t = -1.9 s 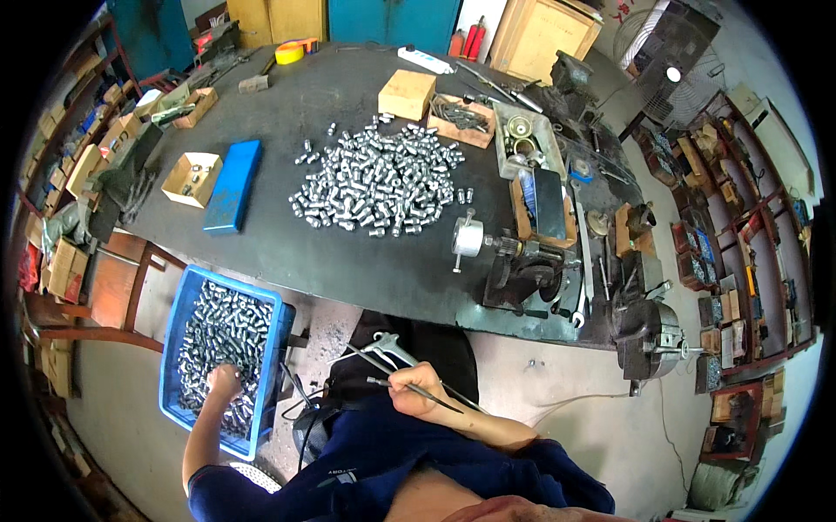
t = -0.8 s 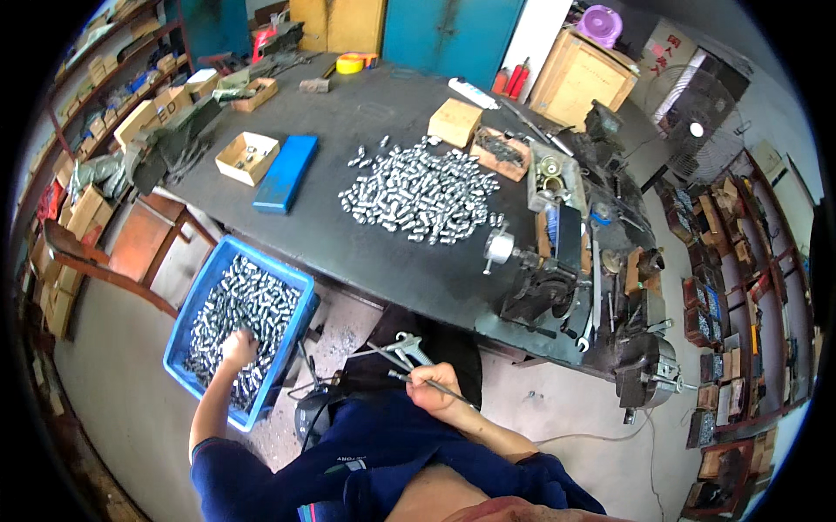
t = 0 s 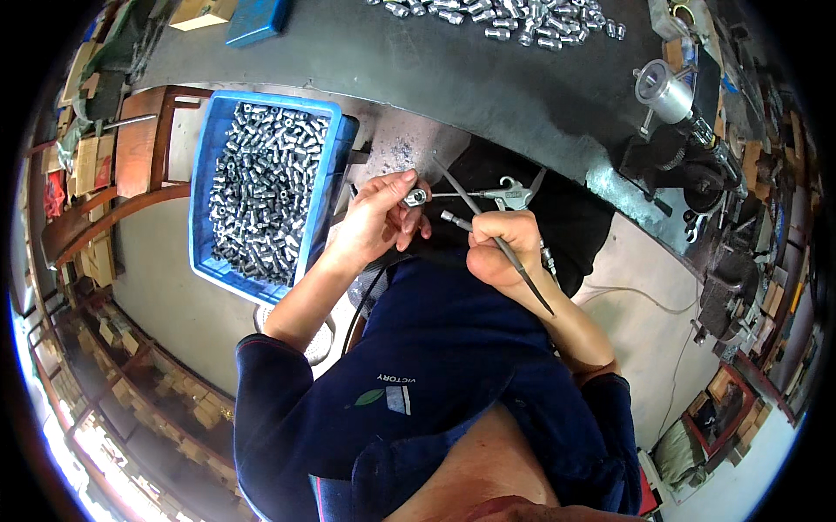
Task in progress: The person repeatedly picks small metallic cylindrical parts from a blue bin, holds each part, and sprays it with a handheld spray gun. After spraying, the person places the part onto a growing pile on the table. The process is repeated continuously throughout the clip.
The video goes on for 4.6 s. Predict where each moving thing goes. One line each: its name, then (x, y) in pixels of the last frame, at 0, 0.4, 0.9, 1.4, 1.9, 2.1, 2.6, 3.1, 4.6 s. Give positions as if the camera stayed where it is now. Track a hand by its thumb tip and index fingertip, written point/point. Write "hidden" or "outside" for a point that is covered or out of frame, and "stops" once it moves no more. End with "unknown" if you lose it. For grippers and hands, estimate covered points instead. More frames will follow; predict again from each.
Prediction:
long round metal file: (494, 236) (473, 237) (491, 225) (516, 249) (532, 275) (521, 265) (533, 289) (514, 276) (496, 197)
short metal plug gauge: (458, 222) (444, 224) (459, 216) (493, 259) (496, 275) (481, 263) (492, 285) (477, 274) (457, 193)
small metal cylindrical fitting: (415, 197) (425, 215) (435, 204) (416, 171) (426, 193) (407, 186) (420, 190) (412, 182) (409, 156)
left hand: (405, 170)/(426, 198) (433, 200)/(436, 210) (449, 214)/(453, 203) (412, 179)/(419, 159) (423, 198)/(428, 179) (409, 196)/(413, 177) (422, 201)/(426, 179) (415, 190)/(420, 172) (413, 165)/(414, 147)
right hand: (474, 250)/(501, 247) (456, 252)/(478, 249) (471, 240)/(494, 242) (522, 282)/(546, 269) (519, 298)/(545, 288) (500, 287)/(521, 279) (508, 307)/(523, 303) (495, 297)/(519, 290) (473, 210)/(498, 216)

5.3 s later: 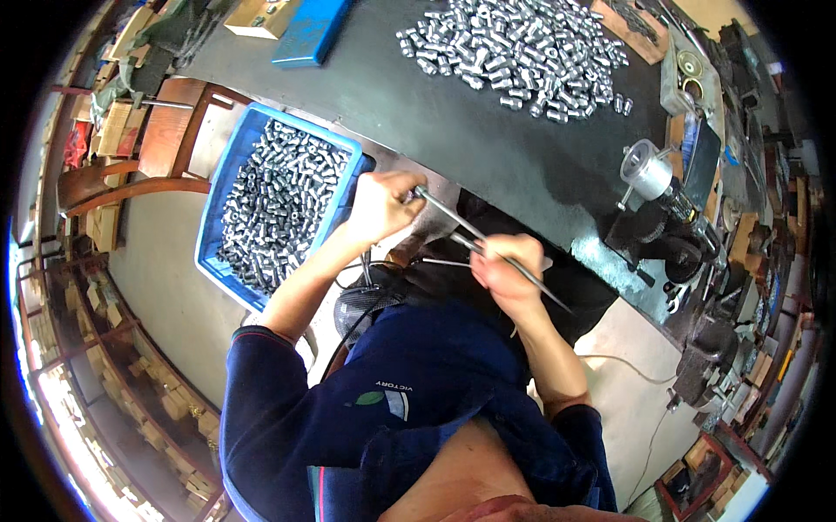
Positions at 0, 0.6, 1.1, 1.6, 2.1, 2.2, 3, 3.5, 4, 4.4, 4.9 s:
long round metal file: (495, 249) (524, 281) (523, 286) (495, 282) (493, 287) (494, 287) (502, 282) (488, 272) (495, 277) (514, 287) (495, 298)
short metal plug gauge: (466, 243) (501, 279) (500, 285) (477, 282) (471, 284) (474, 283) (472, 270) (458, 252) (461, 255) (490, 282) (465, 297)
small metal cylindrical fitting: (417, 192) (444, 109) hidden hidden hidden hidden hidden hidden hidden hidden hidden
small metal cylindrical fitting: hidden hidden hidden hidden hidden hidden (432, 239) (437, 243) (442, 240) (426, 219) (425, 217)
left hand: (420, 197)/(424, 183) (451, 111)/(452, 100) (522, 11)/outside (282, 193)/(283, 175) (298, 193)/(300, 188) (299, 194)/(300, 188) (419, 229)/(441, 223) (432, 228)/(436, 240) (446, 253)/(449, 235) (434, 231)/(436, 212) (424, 227)/(432, 209)
right hand: (481, 259)/(503, 274) (501, 298)/(529, 307) (505, 292)/(524, 315) (486, 294)/(511, 307) (487, 303)/(507, 314) (487, 303)/(508, 312) (483, 290)/(506, 299) (464, 283)/(492, 282) (466, 276)/(486, 285) (497, 301)/(522, 310) (482, 320)/(509, 318)

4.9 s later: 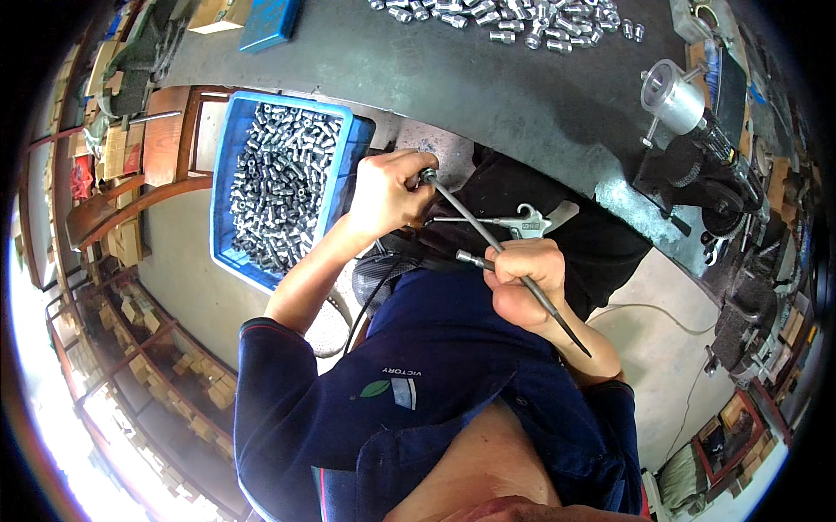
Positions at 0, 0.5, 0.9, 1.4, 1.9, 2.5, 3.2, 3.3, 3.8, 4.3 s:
long round metal file: (509, 260) (533, 238) (538, 249) (523, 243) (525, 250) (517, 238) (510, 233) (519, 237) (514, 272) (522, 242)
short metal plug gauge: (475, 261) (506, 234) (514, 246) (505, 245) (505, 248) (484, 228) (476, 220) (483, 221) (482, 270) (496, 238)
small metal cylindrical fitting: (427, 175) (443, 127) hidden hidden hidden hidden hidden hidden hidden hidden
small metal cylindrical fitting: hidden hidden hidden hidden (288, 205) (443, 197) (454, 207) (450, 196) (429, 178) (438, 151)
left hand: (428, 186)/(433, 165) (444, 132)/(452, 113) outside (283, 213)/(286, 194) (296, 210)/(297, 199) (428, 181)/(447, 194) (455, 221)/(458, 200) (450, 208)/(451, 189) (429, 184)/(434, 168) (443, 159)/(451, 142)
right hand: (496, 286)/(527, 282) (513, 254)/(545, 264) (518, 267)/(549, 277) (507, 256)/(536, 268) (502, 267)/(535, 272) (496, 258)/(528, 256) (483, 246)/(509, 251) (493, 246)/(520, 253) (503, 300)/(531, 295) (512, 263)/(538, 267)

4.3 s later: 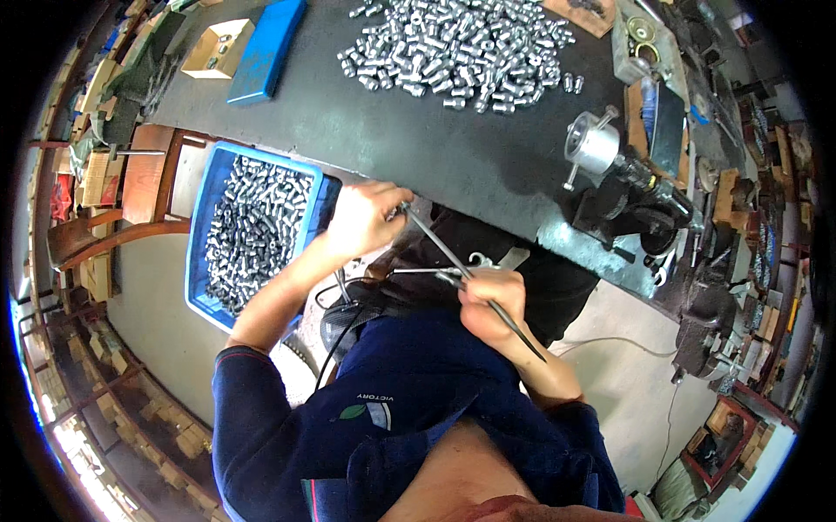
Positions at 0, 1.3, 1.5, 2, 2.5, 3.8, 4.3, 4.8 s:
long round metal file: (475, 283) (490, 290) (493, 290) (471, 293) (472, 286) (469, 304) (480, 274) (498, 272)
short metal plug gauge: (452, 281) (471, 290) (474, 290) (444, 289) (442, 273) (441, 305) (458, 276) (471, 267)
small metal cylindrical fitting: hidden (289, 258) (287, 257) (355, 239) (412, 259) (395, 232) (392, 205) hidden
left hand: (406, 214)/(413, 199) (293, 268)/(290, 255) (292, 267)/(290, 255) (346, 249)/(358, 225) (398, 235)/(422, 261) (397, 243)/(401, 225) (396, 209)/(404, 192) (456, 174)/(454, 154)
right hand: (467, 302)/(490, 303) (473, 308)/(501, 311) (475, 308)/(501, 311) (444, 318)/(484, 309) (451, 304)/(477, 297) (456, 325)/(485, 323) (466, 291)/(487, 296) (483, 284)/(504, 296)

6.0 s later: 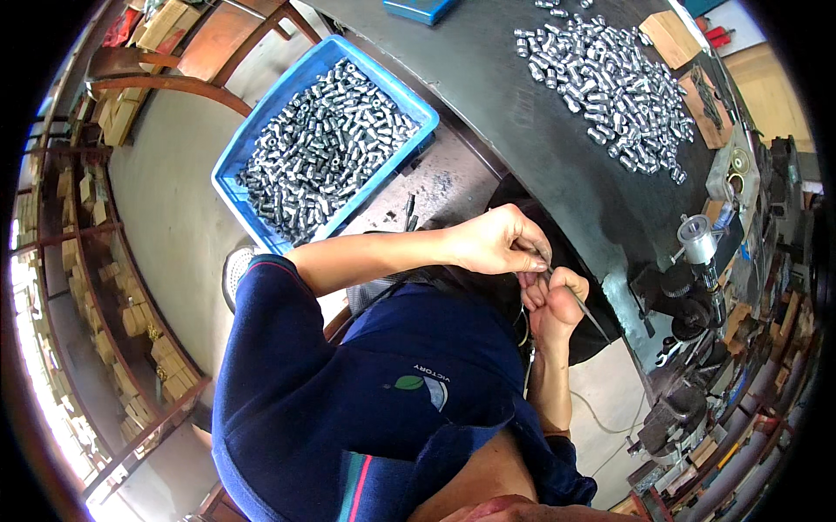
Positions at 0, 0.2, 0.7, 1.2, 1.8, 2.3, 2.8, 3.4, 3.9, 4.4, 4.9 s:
long round metal file: (562, 283) (561, 281) (549, 275) (548, 281) (545, 290) (542, 290) (556, 296) (553, 305) (496, 283) (535, 291) (532, 276)
short metal plug gauge: hidden hidden hidden hidden (522, 269) (521, 268) (535, 280) (524, 297) (476, 245) (509, 276) (503, 245)
small metal cylindrical fitting: hidden hidden hidden (331, 180) (504, 238) (511, 255) (501, 218) (485, 215) (483, 226) (472, 188) (489, 207)
left hand: (543, 269)/(546, 271) (535, 270)/(545, 269) (327, 182)/(336, 172) (333, 186)/(335, 174) (496, 250)/(515, 238) (504, 266)/(524, 256) (499, 229)/(511, 219) (482, 220)/(493, 208) (472, 228)/(488, 212) (471, 198)/(480, 183) (483, 214)/(499, 199)
right hand: (550, 286)/(558, 302) (548, 288)/(558, 301) (550, 291)/(558, 304) (545, 297)/(555, 308) (522, 289)/(542, 304) (519, 292)/(539, 297) (535, 305)/(550, 314) (526, 315)/(553, 328) (483, 276)/(501, 276) (518, 308)/(541, 308) (510, 267)/(526, 279)

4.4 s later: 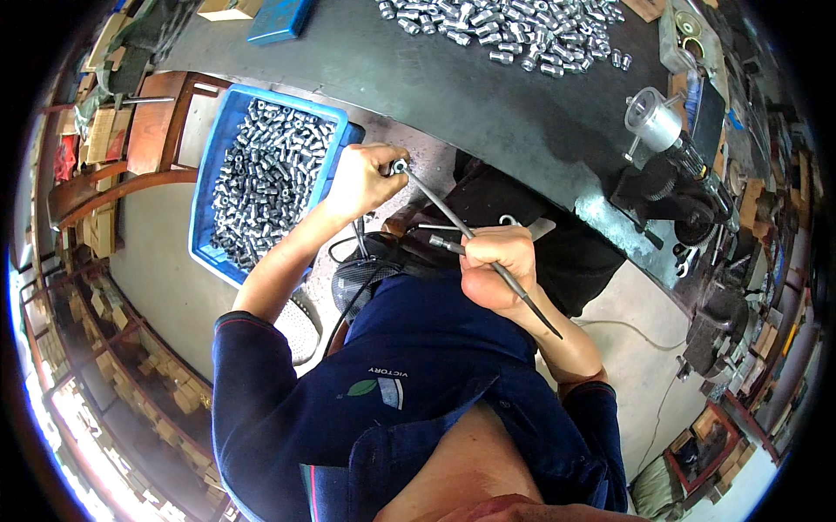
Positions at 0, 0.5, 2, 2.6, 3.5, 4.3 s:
long round metal file: (483, 251) (482, 233) (532, 255) (506, 253) (511, 256) (491, 255)
short metal plug gauge: (448, 245) (438, 214) (508, 251) (485, 252) (489, 253) (457, 239)
small metal cylindrical fitting: (398, 167) (421, 179) outside hidden hidden hidden
left hand: (401, 178)/(405, 159) (419, 188)/(426, 167) outside (271, 187)/(273, 169) (273, 208)/(272, 206) (420, 203)/(422, 232)
right hand: (471, 275)/(498, 266) (455, 233)/(477, 239) (508, 266)/(535, 286) (492, 265)/(517, 281) (498, 269)/(520, 282) (467, 272)/(496, 267)

